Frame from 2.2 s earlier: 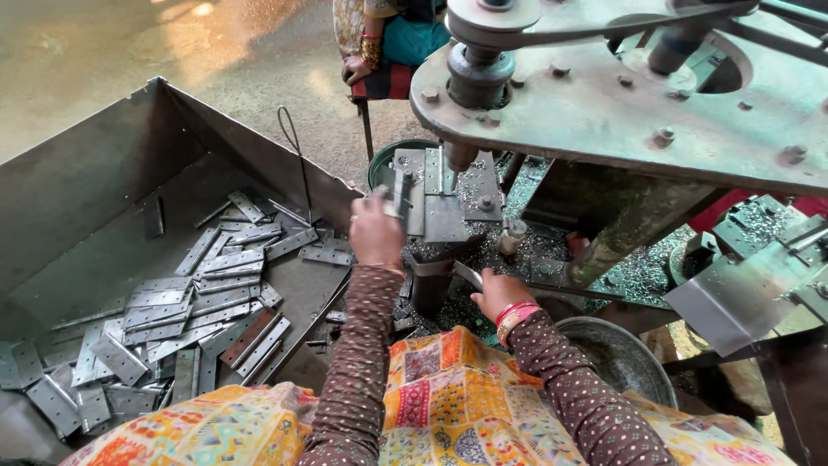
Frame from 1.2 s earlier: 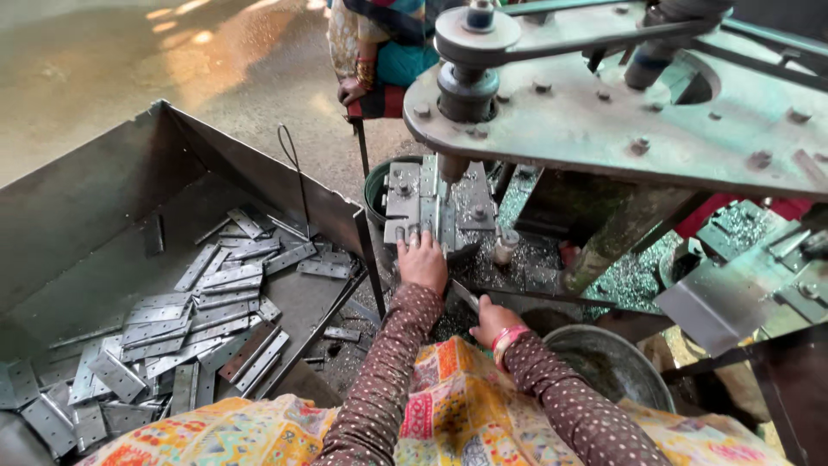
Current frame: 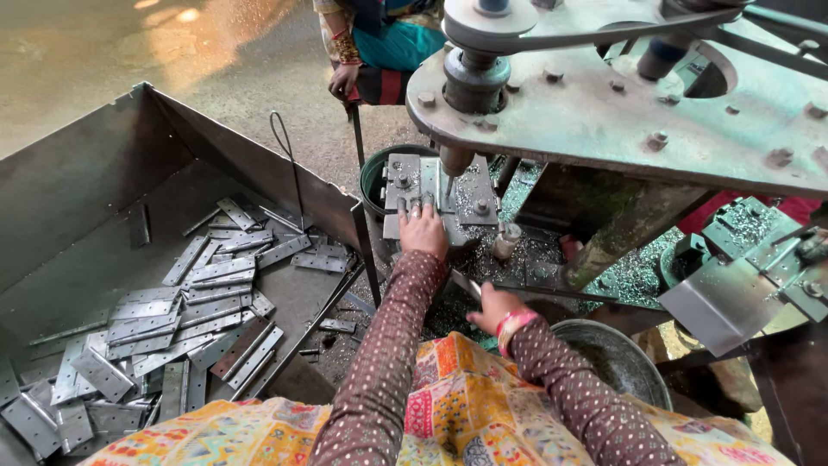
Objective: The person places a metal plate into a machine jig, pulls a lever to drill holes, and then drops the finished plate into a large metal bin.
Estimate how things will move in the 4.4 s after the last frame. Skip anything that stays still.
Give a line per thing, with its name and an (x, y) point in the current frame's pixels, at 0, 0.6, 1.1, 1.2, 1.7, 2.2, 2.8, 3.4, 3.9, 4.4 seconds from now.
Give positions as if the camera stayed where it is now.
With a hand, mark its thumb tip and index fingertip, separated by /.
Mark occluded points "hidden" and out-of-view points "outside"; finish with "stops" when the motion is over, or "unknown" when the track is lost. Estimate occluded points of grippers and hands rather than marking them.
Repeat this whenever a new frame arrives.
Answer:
steel hinge plate: (437, 188) (438, 185) (446, 220) (432, 201) (425, 219) (441, 213) (440, 213) (440, 212) (438, 196) (440, 183)
left hand: (436, 223)/(434, 214) (437, 229)/(433, 230) (447, 218)/(433, 221) (443, 199)/(434, 202) (435, 239)/(408, 222) (451, 241)/(438, 224) (440, 233)/(434, 224) (439, 251)/(434, 230) (435, 227)/(433, 216) (436, 226)/(437, 214)
right hand: (472, 315)/(490, 298) (480, 271)/(492, 261) (487, 264)/(500, 252) (488, 263)/(498, 253) (486, 260)/(498, 251) (485, 263)/(496, 255) (484, 265)/(494, 256) (476, 318)/(494, 296) (478, 314)/(496, 299) (478, 324)/(495, 310)

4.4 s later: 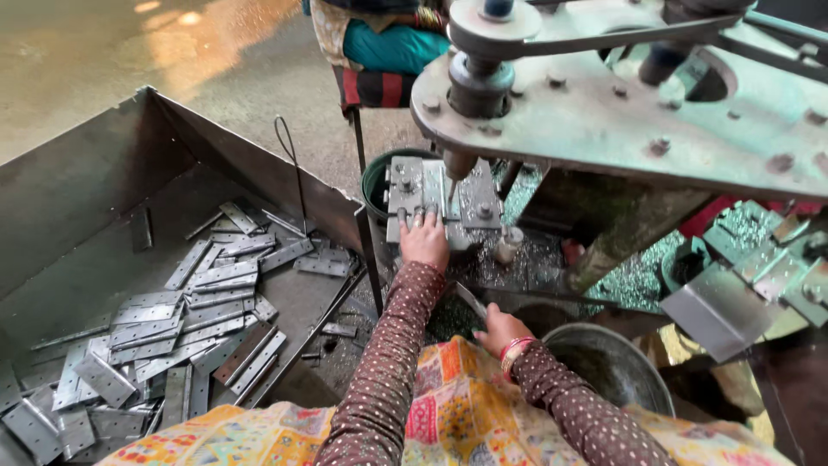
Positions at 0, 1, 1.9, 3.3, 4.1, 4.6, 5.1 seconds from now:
metal feed lever: (471, 300) (482, 308) (474, 294) (474, 280) (473, 283) (474, 291) (472, 298)
steel hinge plate: hidden hidden hidden (402, 213) (445, 221) stops
left hand: (437, 233)/(438, 221) (441, 219)/(443, 220) (301, 320)/(261, 313) (400, 234)/(393, 227) (444, 246)/(437, 236) (439, 246)/(436, 234) (438, 252)/(434, 236)
right hand: (477, 331)/(494, 317) (484, 335)/(500, 328) (487, 301)/(499, 292) (478, 289)/(489, 283) (478, 297)/(492, 287) (482, 320)/(498, 303) (478, 326)/(493, 310)

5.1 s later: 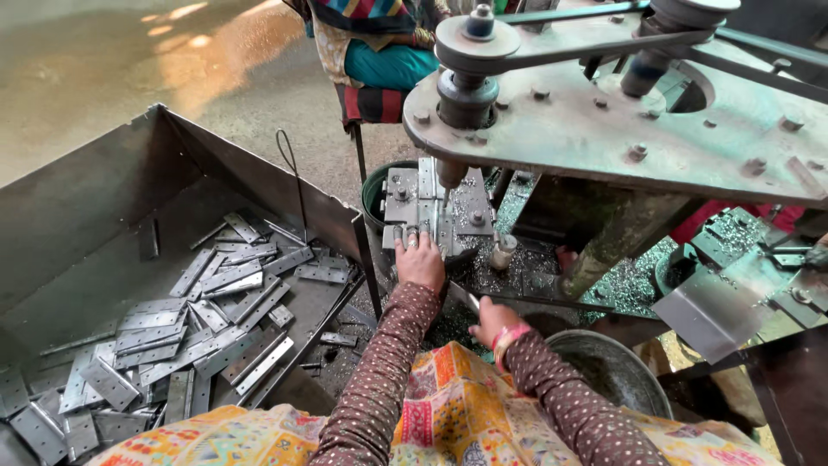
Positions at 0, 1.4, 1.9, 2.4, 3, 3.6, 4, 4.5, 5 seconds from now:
steel hinge plate: (436, 224) (438, 194) (432, 181) (441, 219) (425, 217) (440, 225) (436, 225) (441, 215) (436, 209)
left hand: (432, 252)/(428, 237) (435, 235)/(434, 232) (430, 217)/(429, 217) (436, 263)/(437, 248) (432, 220)/(430, 207) (449, 248)/(431, 240) (434, 249)/(428, 242) (437, 245)/(431, 234) (431, 234)/(429, 232)
right hand: (471, 324)/(487, 309) (474, 336)/(488, 324) (471, 330)/(487, 316) (481, 264)/(495, 250) (480, 266)/(493, 253) (476, 268)/(488, 257) (467, 328)/(484, 314) (475, 334)/(489, 323) (469, 324)/(484, 310)

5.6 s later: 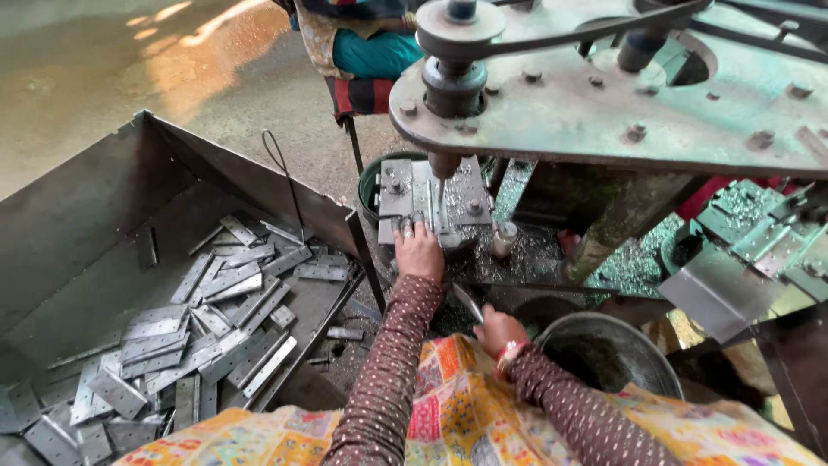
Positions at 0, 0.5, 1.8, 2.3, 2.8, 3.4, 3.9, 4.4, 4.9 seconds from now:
metal feed lever: (468, 303) (463, 298) (471, 303) (485, 296) (471, 284) (469, 283) (466, 284) (469, 288) (468, 291)
steel hinge plate: (431, 206) (429, 195) (420, 192) (430, 186) (430, 186) (430, 186) (430, 186) (430, 186) hidden
steel hinge plate: hidden hidden hidden hidden (284, 293) (428, 234) (437, 224) (436, 228) (433, 209)
left hand: (429, 244)/(425, 238) (428, 231)/(425, 222) (410, 224)/(406, 215) (288, 328)/(255, 317) (301, 300)/(276, 308) (434, 258)/(410, 234) (435, 246)/(429, 239) (436, 257)/(431, 241) (431, 247)/(428, 229)
right hand: (474, 328)/(487, 316) (466, 320)/(481, 306) (475, 336)/(490, 307) (491, 308)/(503, 294) (477, 296)/(489, 282) (474, 294)/(487, 283) (475, 309)/(490, 293) (477, 317)/(492, 298) (475, 320)/(491, 302)

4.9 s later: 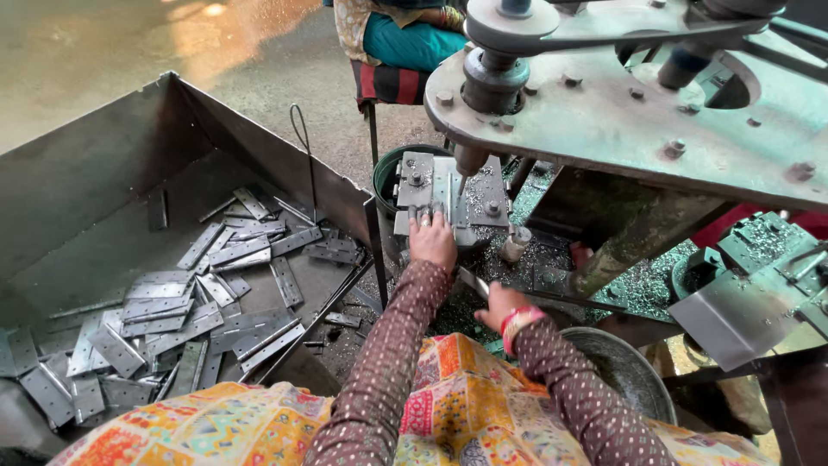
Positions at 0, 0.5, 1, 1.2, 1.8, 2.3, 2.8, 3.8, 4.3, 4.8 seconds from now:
metal feed lever: (475, 283) (473, 281) (475, 290) (474, 288) (472, 302) (477, 274) (475, 272) (474, 295) (476, 294) (475, 287)
steel hinge plate: (449, 198) (450, 182) (450, 187) (445, 174) (448, 175) (452, 212) (447, 182) (451, 208) (449, 197) (450, 187)
left hand: (443, 236)/(442, 217) (447, 227)/(446, 221) (444, 224)/(445, 216) (440, 209)/(440, 203) (439, 204)/(439, 202) (447, 248)/(446, 234) (458, 191)/(447, 190) (448, 231)/(443, 218) (446, 217)/(443, 210) (448, 218)/(446, 208)
right hand: (479, 313)/(497, 297) (478, 314)/(497, 298) (478, 317)/(496, 302) (477, 314)/(495, 299) (475, 328)/(492, 318) (487, 258)/(504, 245) (490, 255)/(508, 242) (475, 325)/(491, 308) (479, 323)/(496, 309) (478, 313)/(496, 302)

